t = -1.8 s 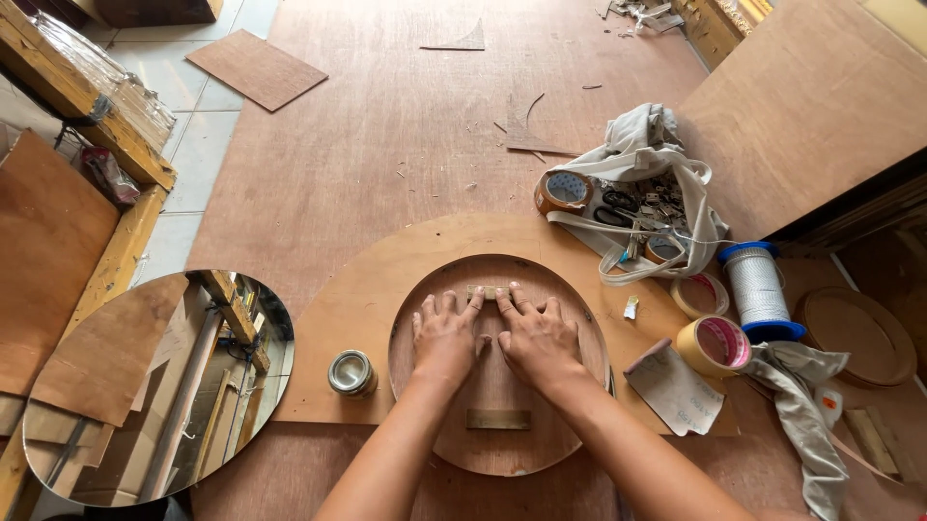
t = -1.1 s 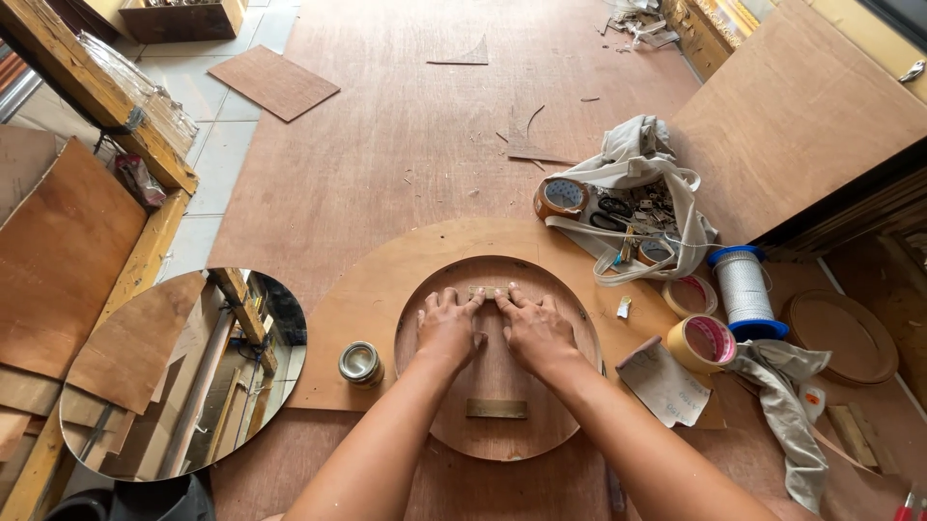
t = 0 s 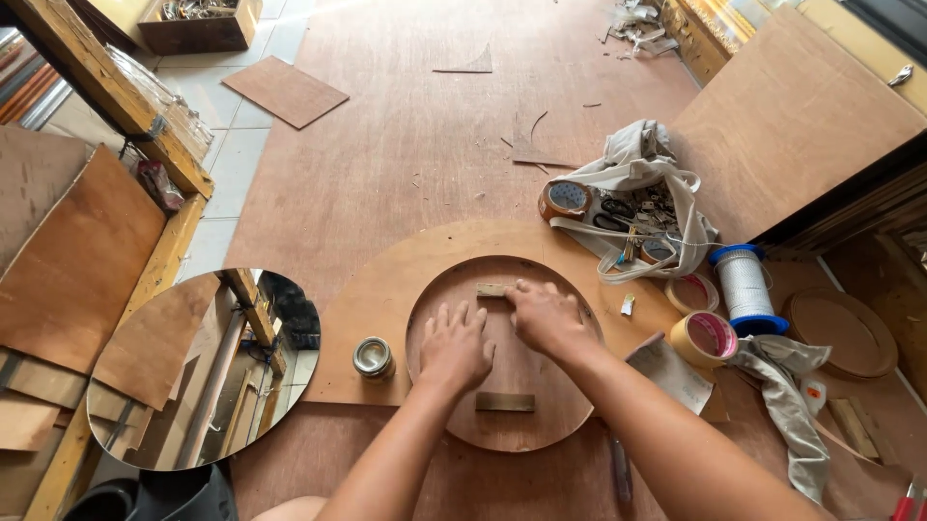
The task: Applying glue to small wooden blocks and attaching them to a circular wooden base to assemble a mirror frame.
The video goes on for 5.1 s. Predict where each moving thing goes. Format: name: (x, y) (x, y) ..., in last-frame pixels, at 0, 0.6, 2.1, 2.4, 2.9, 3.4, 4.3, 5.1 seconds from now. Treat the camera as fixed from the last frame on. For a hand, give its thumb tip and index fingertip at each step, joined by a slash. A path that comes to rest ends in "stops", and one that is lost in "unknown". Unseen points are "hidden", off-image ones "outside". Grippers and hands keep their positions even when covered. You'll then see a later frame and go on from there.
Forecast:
left hand: (491, 345)/(483, 313) (485, 358)/(476, 325) (481, 359)/(478, 327) (484, 366)/(477, 326) (492, 384)/(509, 414) (824, 449)/(813, 486) (831, 500)/(816, 507) (715, 464)/(718, 458)
right hand: (516, 317)/(507, 292) (479, 321)/(486, 287) (492, 319)/(484, 291) (501, 313)/(482, 290) (708, 352)/(707, 373) (830, 409)/(804, 388) outside (805, 389)/(796, 368)

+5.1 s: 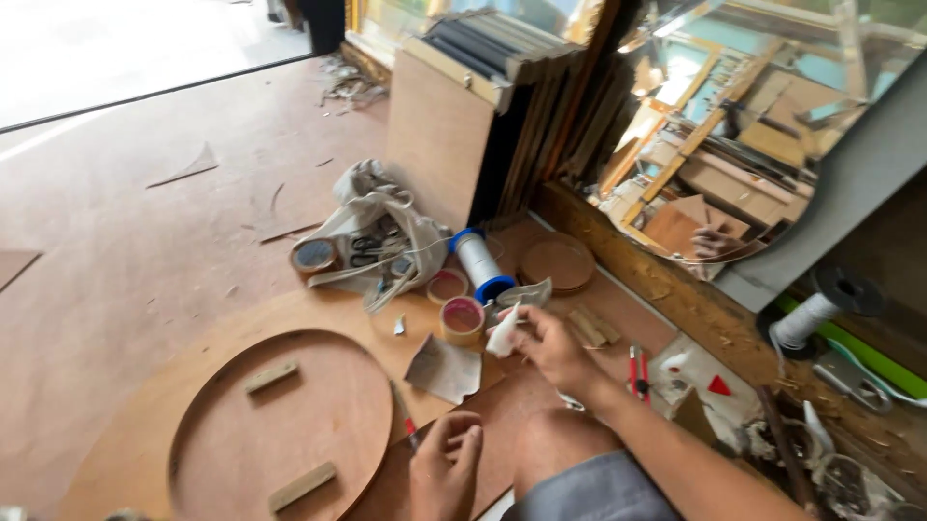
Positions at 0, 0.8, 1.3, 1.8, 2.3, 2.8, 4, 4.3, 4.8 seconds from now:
small white glue bottle: (504, 334) (345, 430) (379, 417) (353, 403) (381, 370) (308, 362) (277, 394) (276, 393) (309, 376)
left hand: (475, 430)/(479, 423) (353, 434)/(334, 452) (369, 423)/(383, 405) (342, 420)/(351, 385) (304, 428)/(309, 390) (288, 455)/(269, 427) (318, 460)/(278, 420) stops
right hand: (506, 332)/(499, 317) (361, 409)/(359, 412) (394, 368)/(410, 402) (361, 405)/(363, 387) (380, 375)/(368, 360) (294, 380)/(303, 377) (267, 400)/(287, 397) (266, 398)/(285, 396) (302, 383)/(323, 381)

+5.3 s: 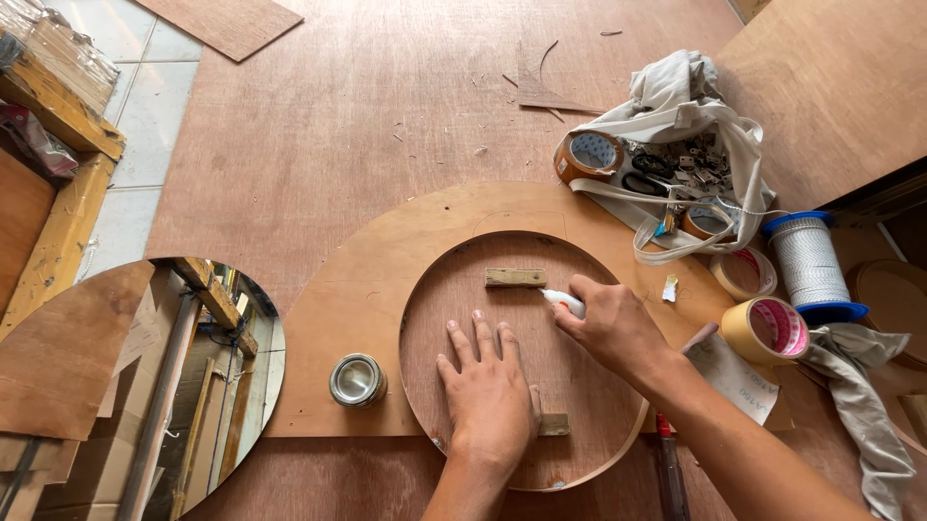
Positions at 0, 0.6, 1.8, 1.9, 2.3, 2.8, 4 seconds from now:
round wooden frame base: (524, 359) (524, 359) (524, 359) (524, 359) (524, 359) (524, 359) (544, 314)
small white glue bottle: (565, 301) (578, 333) (528, 438) (528, 440) (552, 437) (575, 435) (654, 323)
left hand: (533, 389)/(502, 324) (472, 403)/(474, 402) (474, 440)/(503, 416) (475, 441)/(504, 418) (476, 446)/(504, 420) (475, 444)/(503, 420) (482, 397)/(456, 389)
right hand: (556, 306)/(578, 316) (574, 354)/(570, 348) (531, 455)/(544, 439) (530, 454)/(544, 439) (552, 451)/(567, 441) (570, 447)/(585, 438) (655, 327)/(644, 348)

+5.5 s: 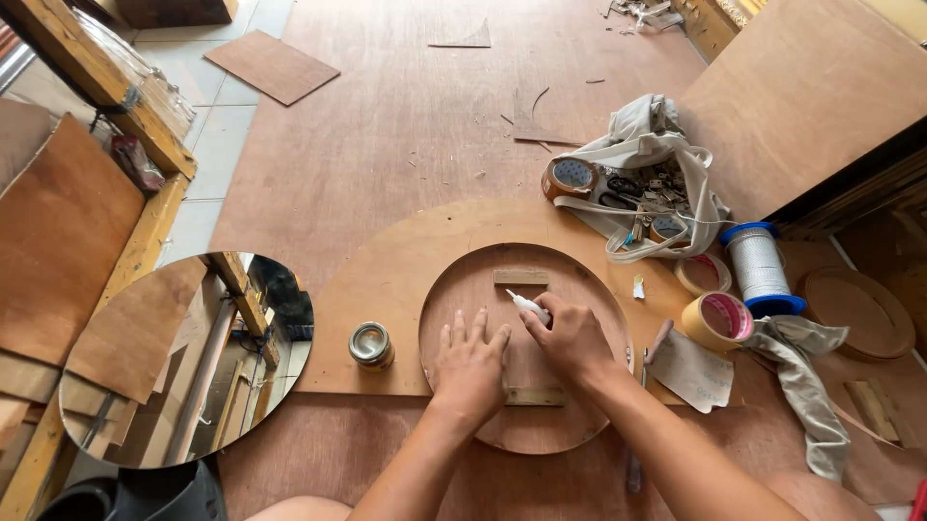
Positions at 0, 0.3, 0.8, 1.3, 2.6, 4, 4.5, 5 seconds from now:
small white glue bottle: (530, 308) (522, 303) (523, 299) (527, 297) (578, 299) (541, 419) (572, 416) (594, 415)
left hand: (500, 371)/(506, 333) (495, 359)/(500, 334) (500, 353)/(500, 339) (490, 328)/(496, 280) (486, 332)/(494, 285) (491, 421)/(512, 394) (502, 428)/(520, 398) (536, 441)/(546, 399)
right hand: (524, 313)/(531, 317) (515, 305)/(525, 308) (513, 302)/(528, 305) (517, 302)/(531, 303) (581, 305)/(579, 306) (539, 428)/(548, 427) (570, 424)/(580, 427) (596, 423)/(598, 424)

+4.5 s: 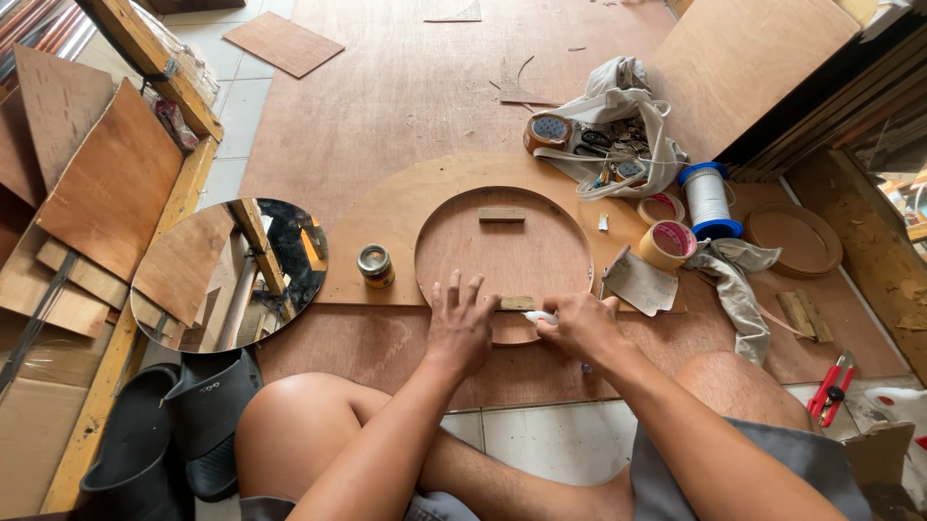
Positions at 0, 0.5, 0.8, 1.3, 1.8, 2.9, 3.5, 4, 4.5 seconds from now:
small white glue bottle: (540, 317) (558, 314) (640, 275) (716, 299) hidden (714, 302) stops
small metal glue can: (377, 266) (377, 266) (377, 266) (377, 266) (377, 266) (372, 266) (402, 259) (511, 261) (513, 259)
round metal can lid: (374, 259) (374, 259) (374, 259) (374, 259) (374, 259) (371, 258) (404, 249) (508, 252) (514, 251)
crumpled grey rag: (739, 289) (739, 289) (739, 289) (739, 289) (739, 289) (739, 289) (739, 289) (739, 289) (832, 299)
curved triangular plywood scrap: (784, 326) (784, 326) (784, 326) (784, 326) (784, 326) (784, 326) (783, 315) (783, 305) (904, 293)
left hand: (483, 326)/(498, 303) (511, 337)/(519, 304) (524, 337)/(530, 296) (655, 360)/(669, 351) (526, 286)/(530, 339) (384, 280)/(338, 272) (425, 261)/(387, 249) (507, 283)/(485, 238) (804, 329)/(825, 269)
right hand: (538, 320)/(547, 325) (557, 316)/(561, 321) (637, 286)/(638, 272) (705, 314)/(708, 304) (694, 233)/(689, 261) (505, 310)/(503, 289) (734, 242)/(717, 262) (766, 293)/(767, 318) (918, 293)/(918, 312)

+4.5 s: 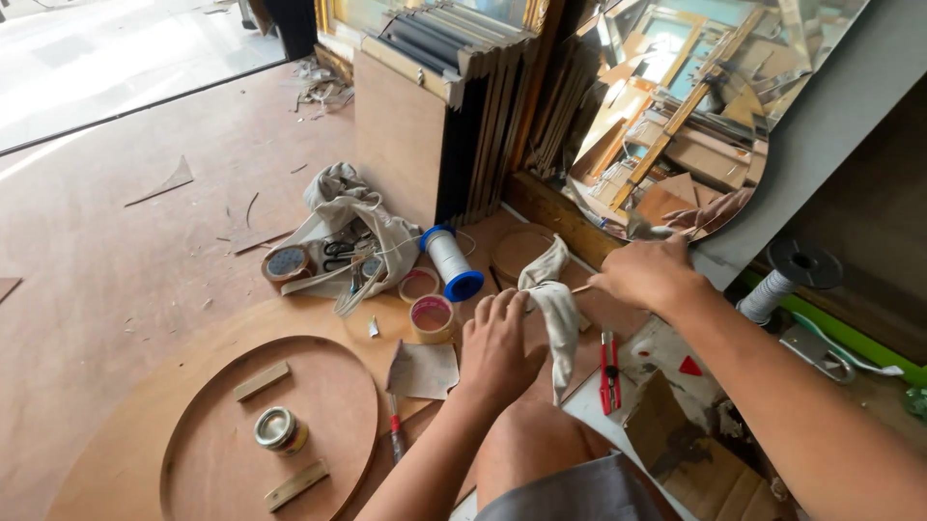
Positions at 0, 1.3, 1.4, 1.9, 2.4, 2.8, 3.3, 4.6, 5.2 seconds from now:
small metal glue can: (281, 431) (281, 431) (281, 431) (281, 431) (277, 434) (263, 433) (254, 433) stops
round metal can lid: (272, 427) (272, 427) (272, 427) (272, 427) (276, 427) (263, 424) (263, 387) (273, 425) hidden
curved triangular plywood scrap: (579, 289) (131, 460) (27, 512) outside stops
thin wooden stick: hidden hidden (312, 332) (284, 404) hidden hidden hidden (258, 400) (255, 420)
left hand: (543, 353)/(526, 296) (259, 389)/(267, 404) (180, 414)/(206, 412) (180, 417)/(177, 405) (285, 455)/(265, 423) (275, 446)/(254, 417) (266, 451)/(248, 426) (260, 454)/(240, 417) (264, 453)/(247, 416)
right hand: (598, 276)/(613, 285) (303, 331)/(303, 339) (319, 318)/(313, 328) (293, 382)/(290, 391) (316, 394)/(298, 398) (263, 446)/(267, 400) (258, 402)/(270, 374) (259, 392)/(259, 375) (256, 425)/(250, 421)

